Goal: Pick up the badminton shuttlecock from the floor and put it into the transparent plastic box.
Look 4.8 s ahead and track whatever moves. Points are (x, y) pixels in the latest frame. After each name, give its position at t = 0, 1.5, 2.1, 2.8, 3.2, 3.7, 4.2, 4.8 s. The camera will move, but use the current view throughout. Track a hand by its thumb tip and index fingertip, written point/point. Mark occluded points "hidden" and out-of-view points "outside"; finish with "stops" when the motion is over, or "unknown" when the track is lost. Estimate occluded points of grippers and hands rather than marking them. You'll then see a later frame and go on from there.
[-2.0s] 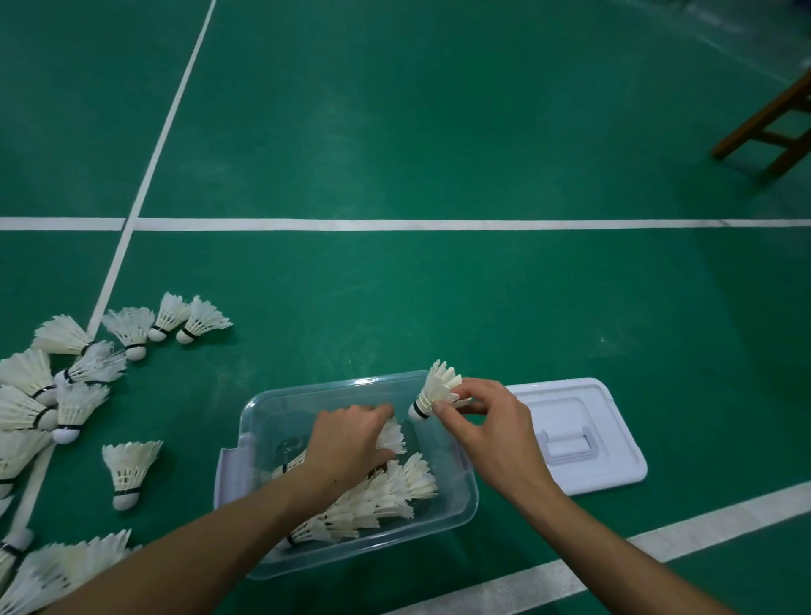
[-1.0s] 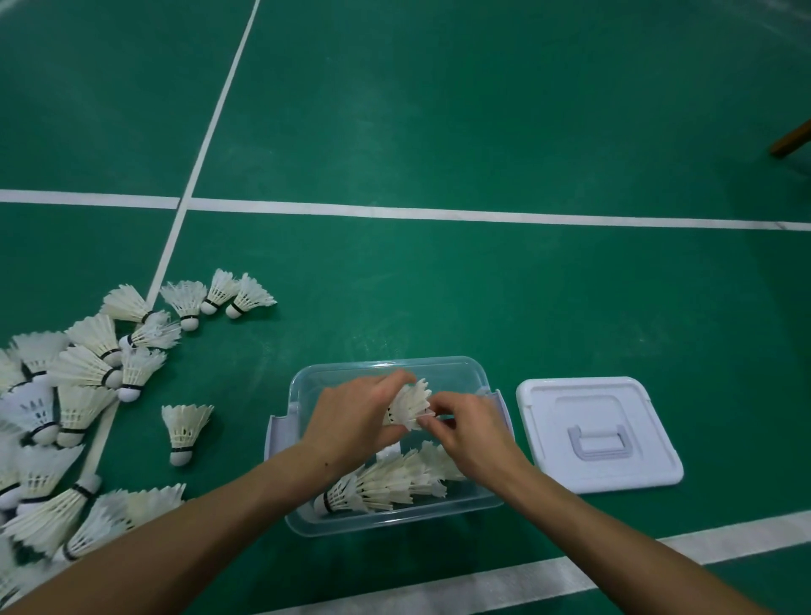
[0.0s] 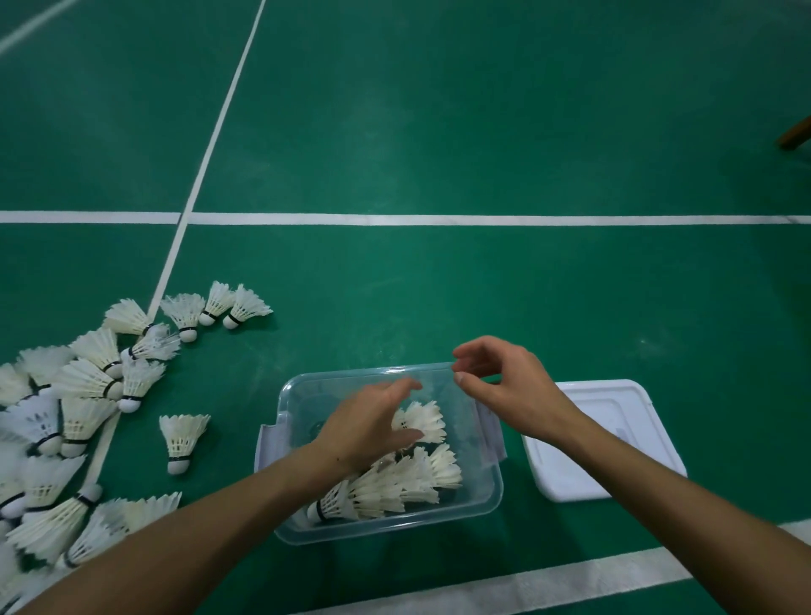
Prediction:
white feather shuttlecock: (181, 440) (165, 446) (192, 370) (331, 450) (319, 460) (310, 471) stops
white feather shuttlecock: (54, 524) (54, 524) hidden hidden hidden hidden hidden (250, 398)
white feather shuttlecock: (96, 534) (96, 534) (105, 508) (174, 386) (198, 399) (258, 412) (320, 407) (339, 450)
left hand: (425, 433)/(420, 384) (73, 527)/(83, 464) (134, 524)/(123, 463) (208, 410)/(176, 338) (229, 423)/(201, 350) (288, 446)/(266, 372) (345, 435)/(334, 348) (312, 430)/(282, 354)
right hand: (458, 377)/(457, 357) (179, 434)/(149, 406) (215, 366)/(188, 332) (347, 457)/(338, 419) (322, 476)/(318, 429) (327, 435)/(341, 383) (326, 419)/(325, 401) (351, 453)/(354, 439)

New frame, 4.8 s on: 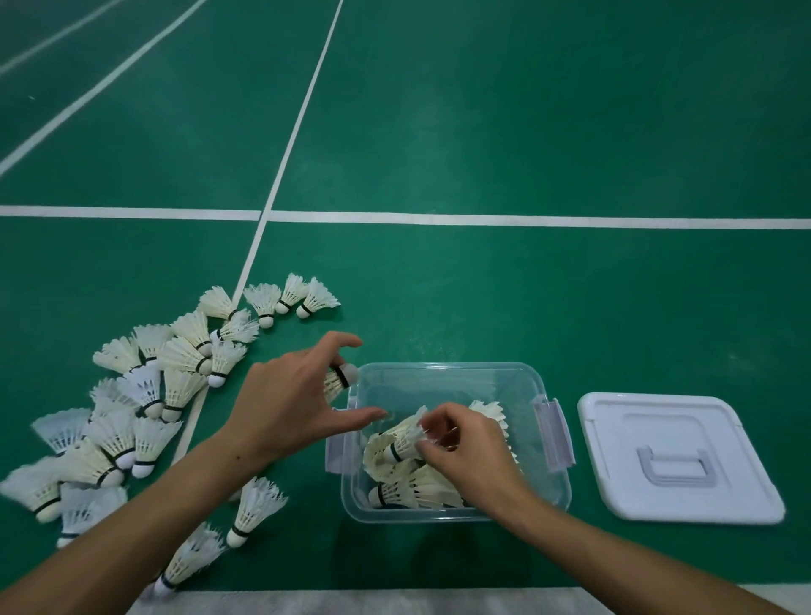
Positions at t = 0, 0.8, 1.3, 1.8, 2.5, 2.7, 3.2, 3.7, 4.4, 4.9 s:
white feather shuttlecock: (336, 380) (348, 387) (412, 361) (437, 408) (409, 433) (410, 438) hidden hidden hidden hidden
white feather shuttlecock: (240, 466) (240, 466) (240, 466) (240, 466) (240, 466) (240, 466) (240, 466) (227, 469) (235, 388) (437, 368)
white feather shuttlecock: (191, 558) (191, 558) (191, 558) (191, 558) (191, 558) (191, 558) (191, 558) (195, 551) (185, 456) (321, 383)
white feather shuttlecock: (154, 553) (154, 553) (154, 553) (154, 553) (154, 553) (154, 553) (154, 553) (158, 556) (158, 513) (297, 443)
left hand: (392, 415)/(361, 342) (393, 397)/(376, 354) (403, 335)/(402, 321) (400, 404)/(394, 364) (371, 395)/(365, 363) (327, 386)/(319, 351) (127, 419)/(109, 389) (178, 583)/(190, 520) (177, 489)/(166, 467) (321, 412)/(311, 387)
right hand: (418, 444)/(422, 430) (417, 437)/(419, 413) (433, 386)/(434, 375) (450, 414)/(451, 397) (417, 455)/(419, 409) (422, 424)/(429, 382) (202, 386)/(207, 350) (221, 463)/(215, 425) (251, 382)/(239, 350) (455, 373)/(452, 337)

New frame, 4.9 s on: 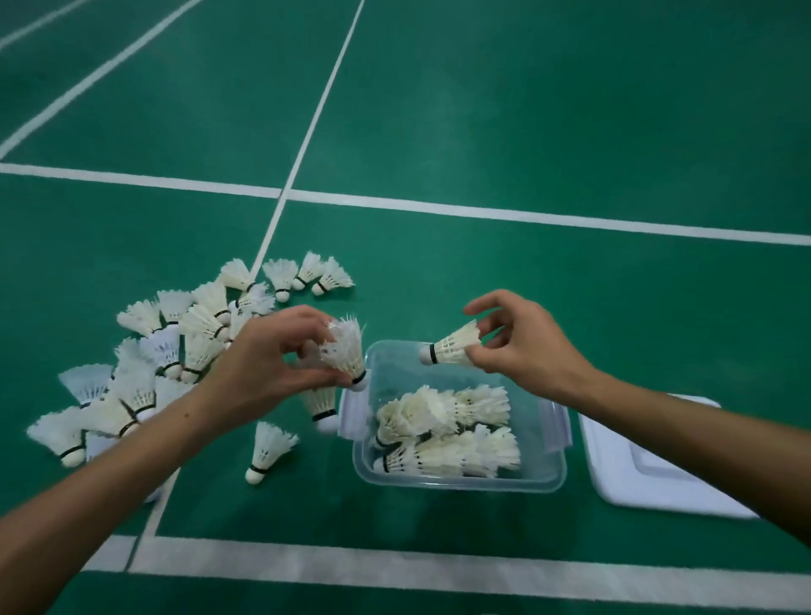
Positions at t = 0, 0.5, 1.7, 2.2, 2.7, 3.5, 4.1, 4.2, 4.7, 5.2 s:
white feather shuttlecock: (452, 346) (448, 403) (460, 403) (460, 403) hidden hidden hidden hidden hidden hidden
white feather shuttlecock: (345, 351) (389, 361) (455, 374) (493, 400) (456, 410) (477, 407) hidden hidden hidden hidden
white feather shuttlecock: (321, 403) (387, 397) (427, 405) (419, 424) (417, 432) (494, 360) (515, 394) (507, 395) (491, 405) (492, 401)
left hand: (348, 374)/(337, 353) (400, 385)/(383, 360) (457, 393)/(462, 339) (445, 412)/(454, 371) (445, 421)/(457, 382) (498, 388)/(496, 309) (482, 433)/(484, 372) (480, 427)/(484, 373) (480, 437)/(482, 397) (488, 443)/(483, 381)
right hand: (470, 351)/(469, 318) (462, 410)/(456, 377) (480, 381)/(473, 366) (508, 392)/(506, 382) (470, 412)/(471, 394) (494, 382)/(501, 376) (517, 398)/(522, 400) (509, 403)/(514, 404) (505, 417)/(505, 414) (498, 425)/(511, 388)

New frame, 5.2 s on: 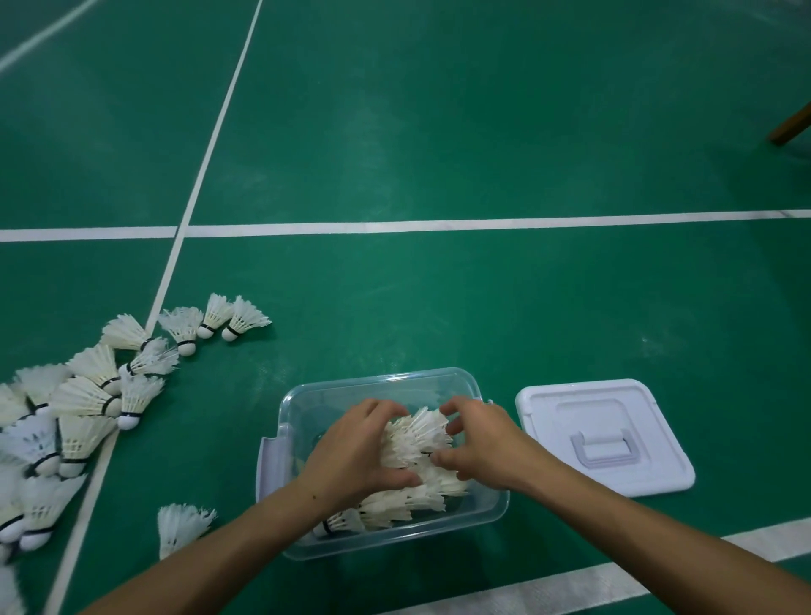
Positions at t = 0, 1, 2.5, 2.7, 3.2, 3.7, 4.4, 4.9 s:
white feather shuttlecock: (182, 526) (182, 526) (189, 455) (250, 449) (233, 465) (340, 389) (328, 512) (321, 513)
white feather shuttlecock: hidden outside (10, 521) outside (34, 554) (46, 496) (206, 483) (219, 523)
white feather shuttlecock: (46, 507) (46, 507) (46, 507) (46, 507) (60, 490) (103, 421) (252, 397) (289, 440)
left hand: (424, 478)/(412, 410) outside (28, 527)/(29, 496) outside (73, 482)/(60, 455) (97, 413)/(79, 421) (249, 399)/(229, 407) (282, 448)/(267, 451)
right hand: (432, 456)/(442, 411) (80, 539)/(85, 470) (207, 453)/(179, 422) (270, 446)/(242, 414) (257, 461)/(233, 426) (362, 395)/(348, 350) (341, 522)/(329, 471) (347, 482)/(347, 427)

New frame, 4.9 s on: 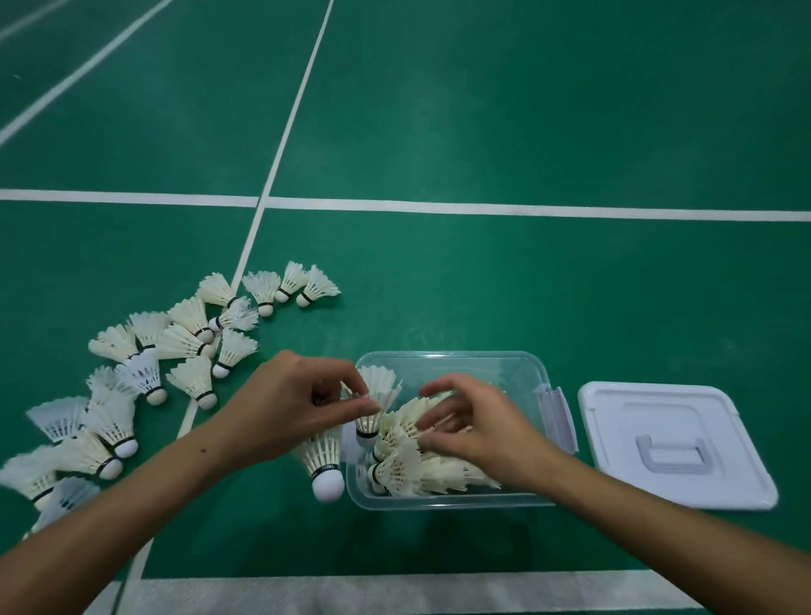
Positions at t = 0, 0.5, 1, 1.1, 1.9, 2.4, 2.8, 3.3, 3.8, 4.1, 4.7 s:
white feather shuttlecock: (322, 462) (358, 466) (339, 463) (337, 463) (394, 445) (450, 464) (421, 471) (423, 468) hidden hidden hidden
white feather shuttlecock: (373, 401) (435, 425) (408, 467) (404, 468) hidden hidden hidden hidden hidden hidden hidden
left hand: (375, 405)/(356, 407) (415, 414)/(409, 389) (386, 404)/(380, 389) (384, 403)/(378, 391) (446, 395)/(428, 360) (429, 479)/(427, 419) (442, 502)/(446, 420) (389, 405)/(371, 346) (207, 370)/(181, 338) (179, 384)/(148, 348) (167, 380)/(149, 343)
right hand: (421, 447)/(422, 397) (447, 431)/(445, 413) (423, 474)/(425, 467) (417, 482)/(424, 472) (428, 435)/(430, 425) (455, 463)/(459, 455) (438, 484)/(444, 475) (441, 422)/(445, 382) (239, 351)/(246, 316) (215, 357)/(224, 331) (237, 360)/(232, 331)

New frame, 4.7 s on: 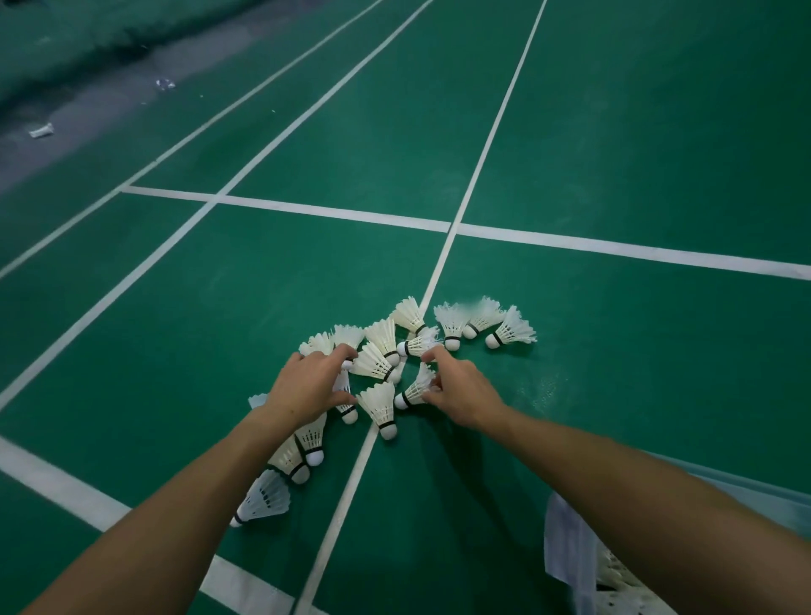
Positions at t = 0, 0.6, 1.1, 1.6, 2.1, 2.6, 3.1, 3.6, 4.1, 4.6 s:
white feather shuttlecock: (417, 387) (527, 391) outside outside outside hidden hidden hidden hidden hidden
white feather shuttlecock: (379, 407) (440, 410) (702, 503) (747, 567) (769, 590) outside outside outside outside hidden
bluish-white shuttlecock: (343, 396) (405, 430) (621, 516) (659, 567) (678, 586) outside outside outside outside outside
left hand: (361, 398)/(352, 356) (434, 413)/(423, 406) (676, 522)/(659, 494) (737, 586)/(692, 547) (763, 606)/(721, 571) outside outside outside/(754, 606) outside outside
right hand: (427, 394)/(426, 361) (542, 400)/(532, 353) outside outside/(782, 611) outside/(746, 599) outside outside outside outside outside

